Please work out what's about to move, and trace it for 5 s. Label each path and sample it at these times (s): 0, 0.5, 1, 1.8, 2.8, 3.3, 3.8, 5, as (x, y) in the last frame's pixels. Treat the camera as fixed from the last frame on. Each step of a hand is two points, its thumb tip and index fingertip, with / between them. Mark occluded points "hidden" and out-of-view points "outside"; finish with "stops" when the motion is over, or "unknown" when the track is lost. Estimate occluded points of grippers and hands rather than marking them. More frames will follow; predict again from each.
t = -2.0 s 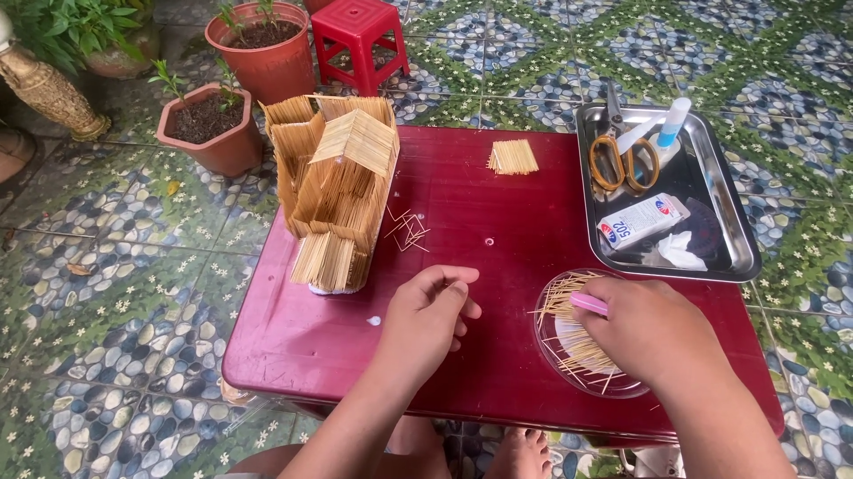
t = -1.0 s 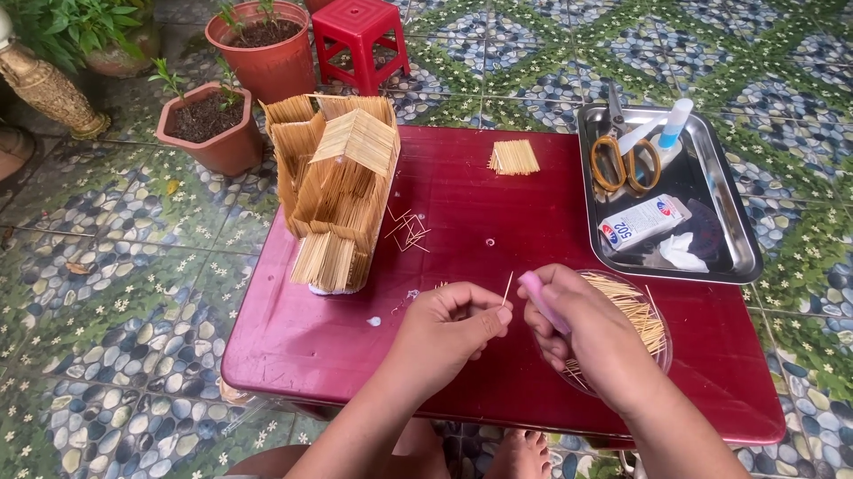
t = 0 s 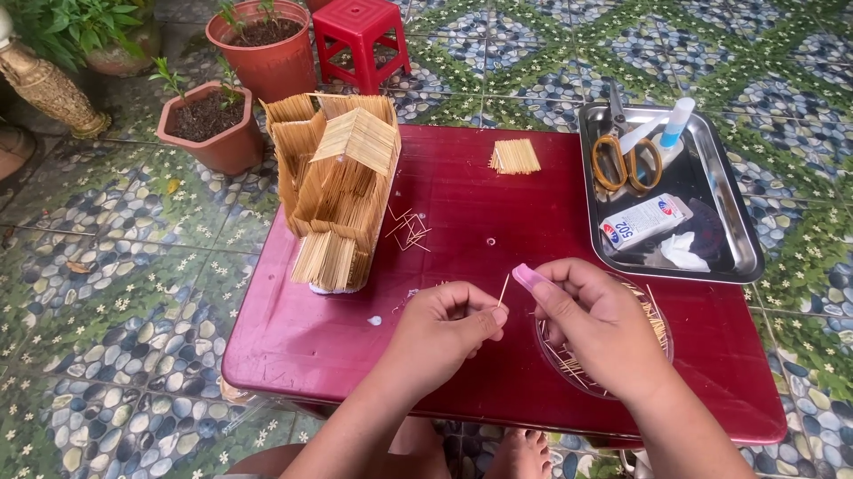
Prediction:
pink nail file: (536, 283) (531, 317) (534, 283) (540, 273) (512, 302) (521, 288) (528, 283) (518, 304)
left hand: (503, 316)/(501, 320) (509, 319)/(507, 327) (506, 318)/(503, 326) (501, 313)/(507, 328) (494, 301)/(490, 314) (502, 322)/(500, 325) stops
right hand: (535, 286)/(525, 290) (535, 291)/(523, 336) (531, 278)/(533, 314) (534, 273)/(557, 315) (510, 306)/(509, 332) (515, 292)/(524, 322) (523, 285)/(544, 325) (510, 304)/(513, 327)

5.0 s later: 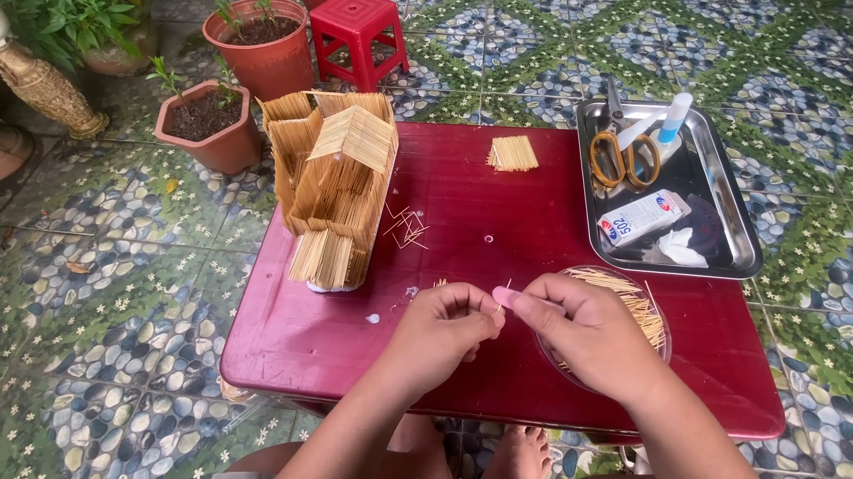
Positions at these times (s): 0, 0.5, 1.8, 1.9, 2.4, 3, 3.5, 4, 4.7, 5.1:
pink nail file: (516, 301) (530, 279) (547, 277) (540, 281) (537, 286) (527, 304) (526, 302) (524, 300) (537, 314) (536, 315)
right hand: (508, 301)/(511, 325) (523, 292)/(525, 317) (537, 283)/(540, 303) (529, 290)/(531, 311) (534, 295)/(528, 305) (514, 312)/(513, 320) (510, 308)/(512, 327) (509, 307)/(506, 320) (496, 356)/(498, 281) (498, 355)/(501, 283)

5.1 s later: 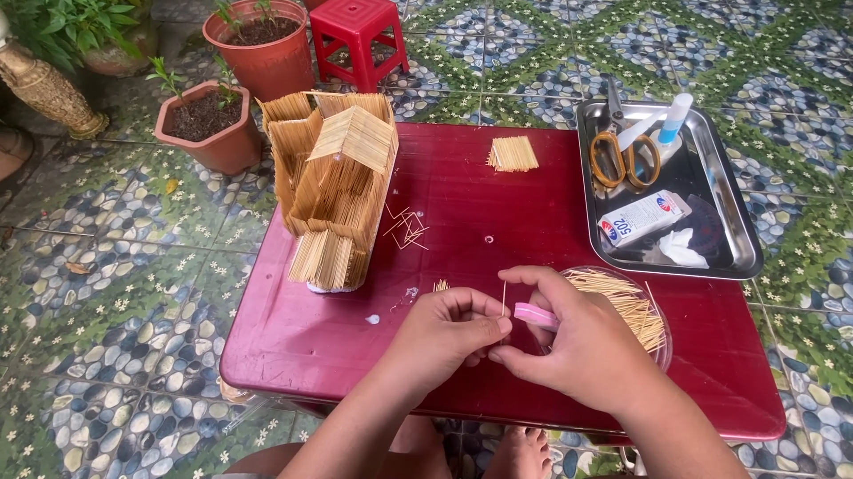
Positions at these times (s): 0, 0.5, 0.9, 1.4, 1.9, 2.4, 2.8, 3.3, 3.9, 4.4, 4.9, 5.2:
pink nail file: (536, 315) (535, 317) (533, 317) (532, 318) (532, 318) (531, 318) (532, 318) (555, 301) (586, 298) (582, 301) (582, 286) (574, 284)
wooden toothpick: (504, 309) (504, 312) (504, 316) (506, 314) (505, 314) (503, 315) (504, 314) (439, 283) hidden hidden hidden hidden
left hand: (511, 324)/(504, 321) (516, 321)/(507, 326) (511, 319)/(503, 330) (514, 323)/(502, 332) (513, 321)/(501, 333) (510, 322)/(499, 332) (511, 321)/(498, 332) (435, 299)/(438, 297) (432, 308)/(431, 311) (441, 299)/(440, 294) (474, 303)/(476, 299) (519, 323)/(519, 306)
right hand: (498, 355)/(501, 284) (497, 354)/(498, 287) (496, 359)/(500, 290) (500, 358)/(501, 289) (500, 356)/(500, 289) (501, 360)/(500, 289) (500, 359)/(501, 288) (523, 316)/(526, 268) (572, 308)/(570, 293) (583, 314)/(574, 302) (564, 292)/(560, 301) (528, 293)/(527, 297)

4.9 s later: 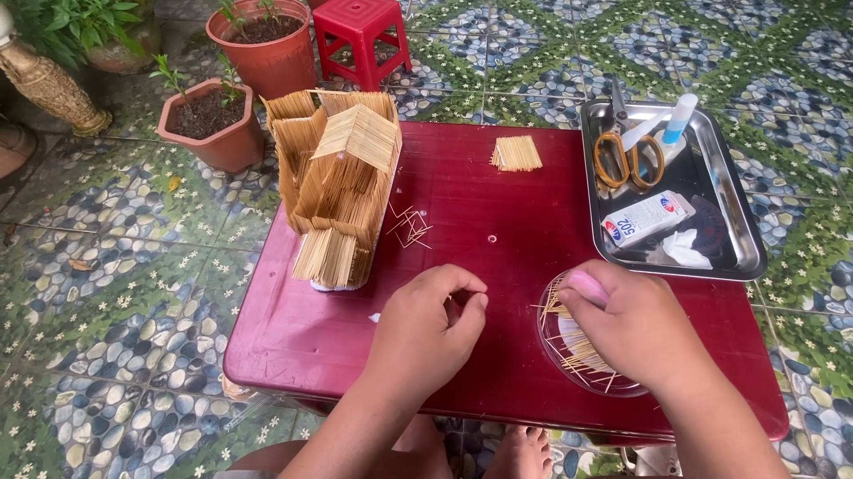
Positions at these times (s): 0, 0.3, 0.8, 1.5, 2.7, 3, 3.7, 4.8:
pink nail file: (586, 286) (579, 284) (571, 281) (521, 305) (529, 289) (547, 270) (530, 283) (521, 299)
wooden toothpick: hidden (526, 317) (525, 302) (515, 297) (505, 297) (512, 303) (513, 307) (504, 295)
left hand: (478, 302)/(481, 298) (523, 323)/(523, 305) (521, 314)/(521, 326) (512, 320)/(507, 327) (500, 305)/(508, 320) (508, 315)/(513, 326) (512, 319)/(505, 321) (510, 317)/(504, 318)
right hand: (568, 292)/(564, 301) (532, 293)/(531, 297) (558, 291)/(539, 290) (521, 310)/(525, 332) (529, 292)/(542, 325) (546, 271)/(556, 305) (538, 291)/(515, 288) (526, 305)/(517, 324)

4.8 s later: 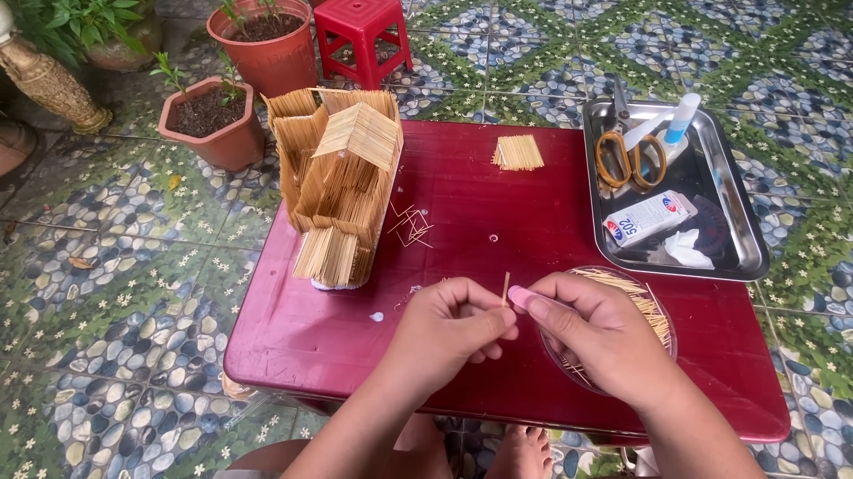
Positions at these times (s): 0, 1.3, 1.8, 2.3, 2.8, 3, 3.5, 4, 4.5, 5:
pink nail file: (522, 297) (536, 281) (526, 294) (554, 304) (540, 314) stops
wooden toothpick: (505, 293) (508, 306) (512, 315) (510, 306) (512, 319) stops
left hand: (512, 314)/(506, 315) (509, 313)/(514, 326) stops
right hand: (527, 303)/(519, 322) (539, 286)/(543, 315) (526, 299)/(526, 323) (509, 346)/(518, 286) (499, 368)/(504, 287) (499, 367)/(505, 293) (499, 366)/(506, 290) (504, 361)/(509, 292) stops

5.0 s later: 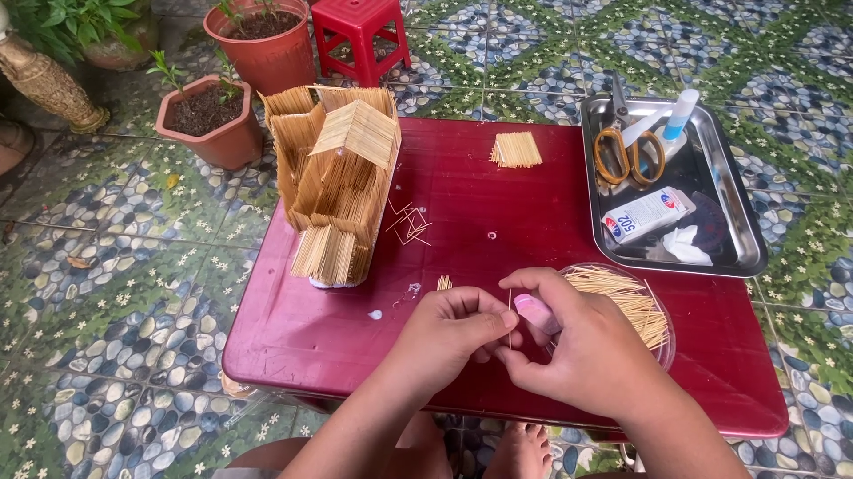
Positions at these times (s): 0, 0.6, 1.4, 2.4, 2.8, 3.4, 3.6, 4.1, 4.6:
pink nail file: (536, 313) (537, 313) (543, 326) (539, 318) (538, 317) (538, 314) (539, 314) (542, 313) (557, 313)
wooden toothpick: (509, 318) (506, 316) (483, 290) (509, 323) (508, 323) (510, 323) (510, 323) (510, 322) (503, 308)
left hand: (515, 317)/(509, 328) (511, 312)/(508, 323) (493, 292)/(484, 303) (520, 328)/(504, 335) (519, 327)/(504, 334) (518, 326)/(504, 332) (519, 327)/(504, 334) (518, 326)/(500, 335) (501, 310)/(490, 320)
right hand: (506, 359)/(507, 291) (507, 359)/(501, 282) (506, 338)/(497, 312) (501, 366)/(498, 293) (499, 367)/(497, 293) (502, 364)/(502, 296) (505, 364)/(505, 300) (510, 359)/(510, 303) (523, 334)/(529, 309)

